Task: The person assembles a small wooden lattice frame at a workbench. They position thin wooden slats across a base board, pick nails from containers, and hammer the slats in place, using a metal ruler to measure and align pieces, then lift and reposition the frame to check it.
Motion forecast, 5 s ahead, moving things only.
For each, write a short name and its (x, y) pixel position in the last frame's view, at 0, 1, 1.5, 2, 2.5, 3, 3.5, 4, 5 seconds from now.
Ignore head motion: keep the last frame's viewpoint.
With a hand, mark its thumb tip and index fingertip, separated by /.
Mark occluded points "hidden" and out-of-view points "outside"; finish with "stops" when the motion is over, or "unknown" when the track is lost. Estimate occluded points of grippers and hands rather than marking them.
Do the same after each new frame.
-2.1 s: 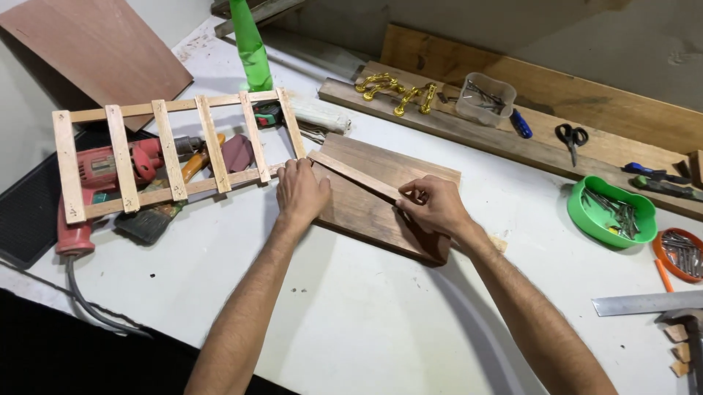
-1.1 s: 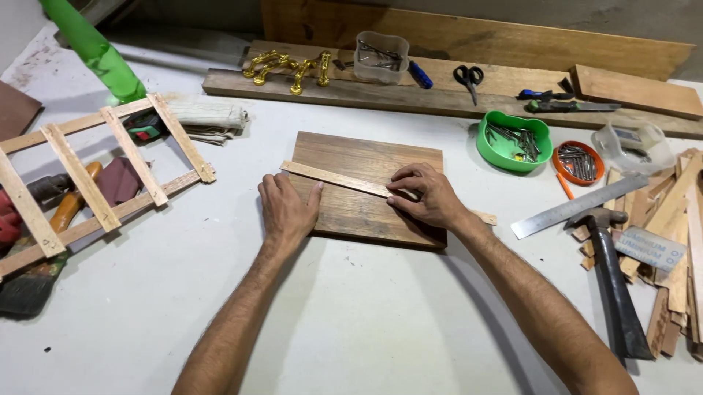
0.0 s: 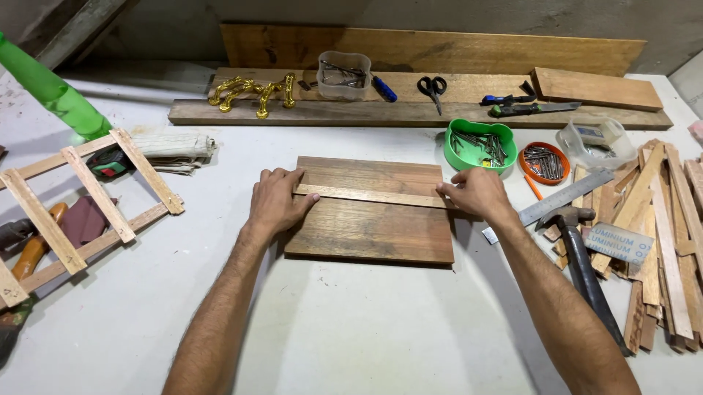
long thin wooden slat: (398, 199) (370, 201) (364, 203) (378, 208) stops
wooden lattice frame: (38, 219) (38, 219) (38, 219) (38, 219) (68, 238) (78, 233) (178, 177) (342, 194) (364, 218)
left hand: (318, 200)/(300, 173) (275, 207)/(270, 198) (261, 206)/(247, 184) (101, 233)/(72, 215) outside outside (120, 199)/(88, 183) (320, 203)/(306, 184) (357, 217)/(336, 200)
right hand: (438, 188)/(455, 185) (400, 205)/(405, 186) (382, 210)/(381, 197) (201, 222)/(203, 210) (90, 210)/(103, 183) (91, 211)/(93, 178) (203, 180)/(216, 136) (401, 213)/(420, 186) (423, 222)/(435, 200)

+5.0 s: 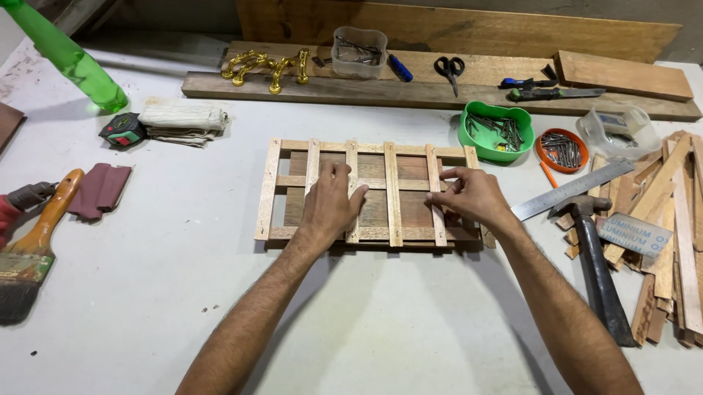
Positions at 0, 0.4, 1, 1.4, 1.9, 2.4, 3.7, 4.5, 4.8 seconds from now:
wooden lattice frame: (371, 193) (377, 196) (376, 196) (377, 195) (378, 194) (385, 194) stops
left hand: (365, 189)/(345, 171) (275, 169)/(259, 159) (279, 178)/(274, 177) (274, 176)/(275, 174) (273, 176)/(276, 172) (280, 174)/(278, 173) stops
right hand: (432, 198)/(446, 178) (475, 162)/(477, 160) (441, 171)/(449, 159) (401, 190)/(404, 169) (389, 188)/(400, 167) (398, 181)/(408, 163) (385, 193)/(385, 183) stops

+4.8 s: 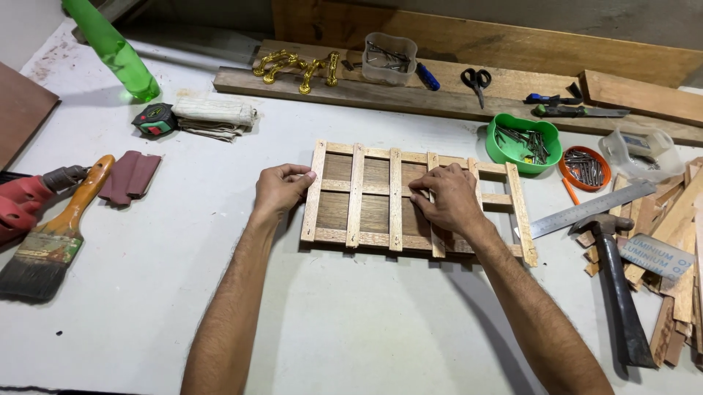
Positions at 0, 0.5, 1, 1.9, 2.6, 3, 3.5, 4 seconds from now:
long thin wooden slat: (409, 192) (411, 192) (429, 200) (429, 200) (429, 200) (429, 200) (429, 200) (408, 198)
sandpaper piece with blue print: (657, 256) (657, 256) (657, 256) (664, 279) outside outside stops
left hand: (313, 177)/(309, 173) (313, 175)/(308, 172) (435, 136)/(425, 129) (687, 223)/(672, 211) (653, 230)/(646, 226) (603, 197)/(599, 183) (393, 168)/(385, 158) (366, 180)/(353, 167)
right hand: (414, 199)/(414, 189) (416, 200)/(416, 190) (588, 182)/(588, 171) outside outside (686, 235)/outside (523, 207)/(547, 188) (515, 206)/(510, 204)

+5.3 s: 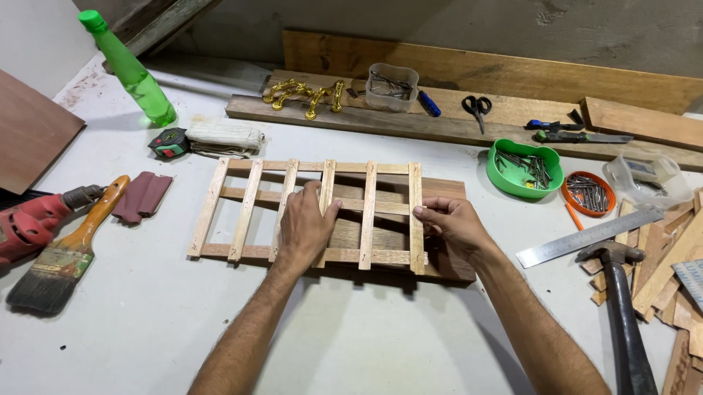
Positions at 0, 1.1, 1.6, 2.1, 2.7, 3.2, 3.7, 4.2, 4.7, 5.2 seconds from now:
long thin wooden slat: (319, 202) (340, 163) (341, 212) (361, 219) (493, 197) (696, 285) (688, 290) (636, 278) stops
wooden lattice frame: (305, 213) (359, 162) (357, 187) (369, 193) (369, 193) (369, 193) (369, 193) (369, 193) (361, 189) (343, 138)
left hand: (340, 205)/(319, 187) (371, 176)/(354, 162) (361, 222)/(345, 216) (365, 230)/(356, 248) (482, 204)/(468, 188) (666, 282)/(678, 270) (638, 266)/(667, 256) (451, 202)/(471, 198) (357, 242)/(365, 228) (310, 190)/(315, 171)
right hand: (419, 210)/(416, 209) (485, 208)/(483, 200) (463, 232)/(461, 221) (474, 237)/(474, 227) (623, 256)/(621, 242) outside outside (529, 235)/(537, 217) (470, 210)/(490, 181) (479, 102)/(457, 102)

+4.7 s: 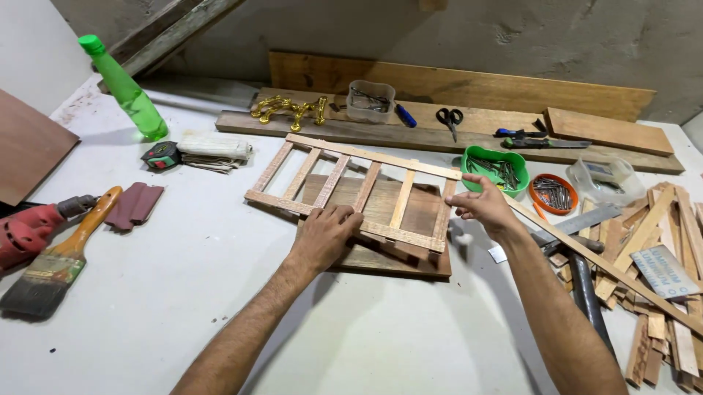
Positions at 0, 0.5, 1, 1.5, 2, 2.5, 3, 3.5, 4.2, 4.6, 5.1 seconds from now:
wooden lattice frame: (351, 189) (335, 138) (298, 118) (176, 79) outside outside outside outside (3, 190) stops
left hand: (349, 231)/(357, 218) (308, 179)/(312, 161) (227, 151)/(228, 126) (57, 141)/(36, 121) outside outside outside outside outside (56, 155)/(14, 139) (299, 121)/(285, 107)
right hand: (448, 201)/(465, 177) (448, 101)/(431, 103) (336, 138)/(333, 112) (228, 98)/(223, 96) (63, 112)/(63, 112) (3, 128)/outside (16, 140)/(14, 118) (35, 148)/(39, 131) (26, 137)/(33, 98) (142, 143)/(151, 94) (365, 134)/(391, 91)

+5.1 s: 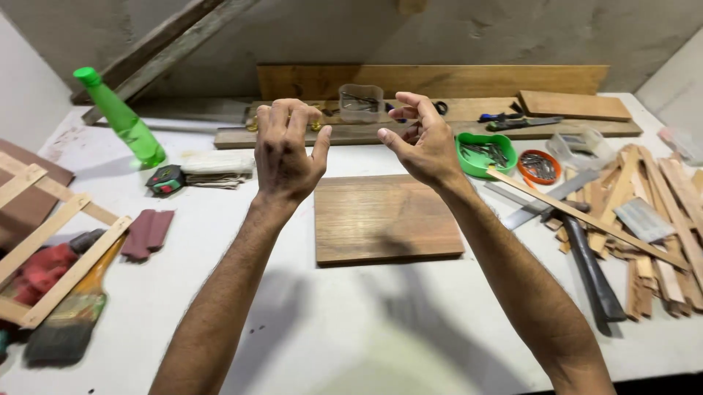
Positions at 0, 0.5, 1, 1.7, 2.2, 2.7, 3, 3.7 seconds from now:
long thin wooden slat: (582, 216) (582, 216) (603, 229) (579, 179) (421, 185) (391, 214) (368, 217) (338, 212)
left hand: (326, 129)/(315, 119) (554, 162)/(548, 151) (549, 207)/(565, 200) (523, 167)/(547, 156) (372, 202)/(375, 184) (331, 223)/(311, 201) (305, 223)/(287, 204) (268, 217)/(260, 209)
right hand: (381, 134)/(398, 96) (576, 186)/(578, 174) (619, 243)/(623, 233) (608, 193)/(611, 179) (443, 190)/(443, 179) (421, 201)/(434, 193) (397, 201)/(410, 195) (374, 211)/(378, 195)

